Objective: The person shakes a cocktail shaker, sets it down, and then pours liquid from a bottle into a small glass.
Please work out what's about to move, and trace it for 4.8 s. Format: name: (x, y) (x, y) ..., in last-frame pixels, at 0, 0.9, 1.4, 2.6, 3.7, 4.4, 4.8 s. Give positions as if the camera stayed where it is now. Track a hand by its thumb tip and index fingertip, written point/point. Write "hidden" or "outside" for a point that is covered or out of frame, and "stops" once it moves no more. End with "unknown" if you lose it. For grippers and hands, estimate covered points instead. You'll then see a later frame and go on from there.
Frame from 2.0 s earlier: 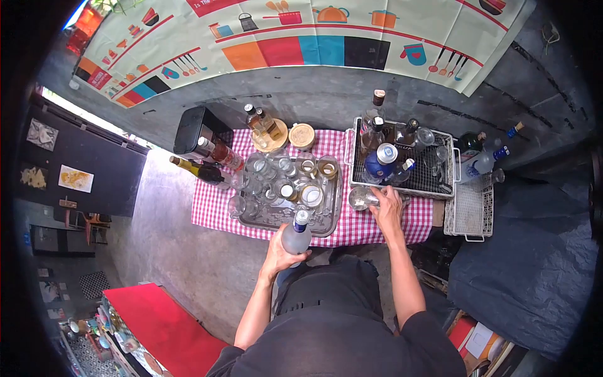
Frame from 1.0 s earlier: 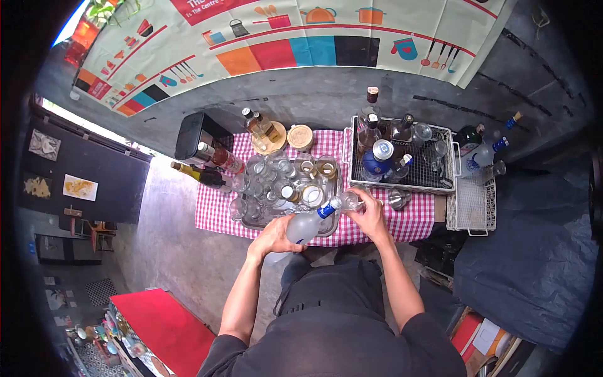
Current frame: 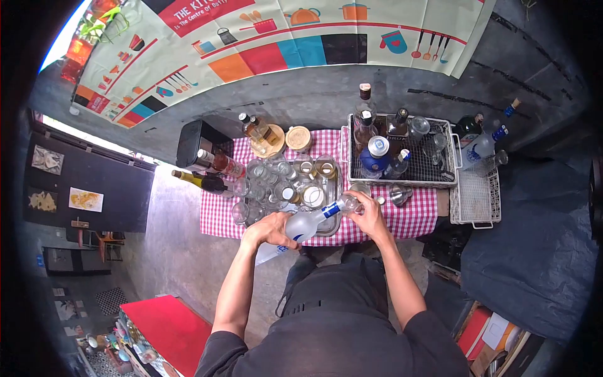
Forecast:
frosted vodka bottle with blue neck: (298, 227) (298, 226) (298, 225) (298, 225) (304, 224) (300, 239) (299, 237)
small clear shot glass: (350, 205) (350, 205) (350, 204) (350, 203) (362, 198) (376, 198) (373, 197)
left hand: (295, 248)/(294, 226) (294, 246)/(291, 224) (293, 246)/(293, 223) (293, 244)/(293, 221) (313, 240)/(307, 214) (315, 250)/(304, 224) (312, 250)/(300, 224)
right hand: (345, 213)/(347, 193) (345, 213)/(348, 193) (344, 213)/(347, 192) (344, 212)/(348, 192) (354, 208)/(360, 189) (372, 204)/(378, 187) (371, 204)/(375, 186)

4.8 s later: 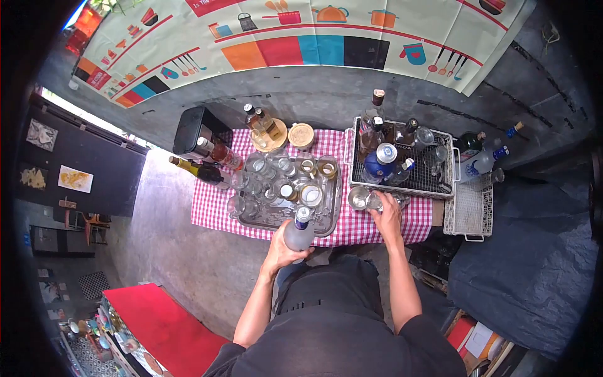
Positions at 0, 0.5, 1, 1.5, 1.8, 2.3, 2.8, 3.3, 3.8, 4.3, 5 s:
frosted vodka bottle with blue neck: (299, 237) (298, 237) (299, 237) (304, 232) (300, 231) (297, 224) (308, 212) stops
small clear shot glass: (374, 202) (371, 199) (369, 198) (360, 203) (349, 206) (349, 202) (363, 198) stops
left hand: (311, 250)/(300, 223) (312, 251)/(301, 225) (312, 251)/(301, 225) (309, 248)/(300, 222) (300, 249)/(295, 219) (296, 242)/(294, 215) (304, 231)/(305, 204) stops
right hand: (371, 209)/(377, 191) (370, 208)/(372, 188) (369, 208)/(371, 187) (351, 213)/(358, 193) (342, 215)/(347, 193) (342, 212)/(346, 190) (355, 206)/(362, 185) stops

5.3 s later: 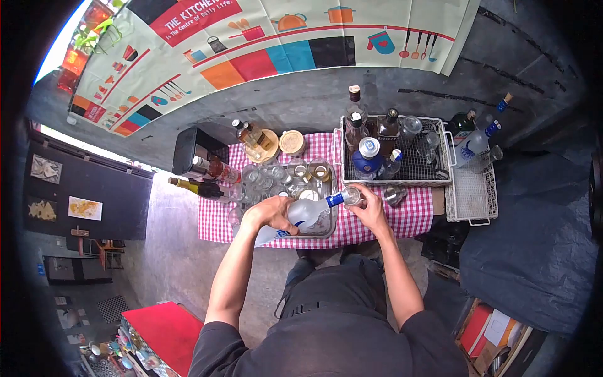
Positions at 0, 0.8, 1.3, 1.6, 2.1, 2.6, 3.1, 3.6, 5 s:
frosted vodka bottle with blue neck: (300, 215) (301, 216) (309, 221) (308, 222) (294, 233) (287, 233) (285, 232) (285, 231) (290, 229)
small clear shot glass: (352, 197) (353, 197) (354, 196) (368, 195) (368, 196) (362, 195) (358, 196) (365, 193) (339, 202)
left hand: (294, 233)/(295, 209) (296, 234)/(297, 209) (312, 238)/(313, 211) (317, 238)/(312, 209) (308, 245)/(298, 220) (301, 246)/(289, 222) (299, 244)/(288, 221) (299, 243)/(288, 220) (286, 248)/(284, 222)
right hand: (346, 207)/(350, 186) (348, 206)/(352, 186) (346, 205)/(351, 185) (358, 203)/(365, 185) (365, 205)/(369, 186) (364, 204)/(362, 184) (362, 203)/(358, 184) (362, 201)/(364, 182) (335, 212)/(335, 190)

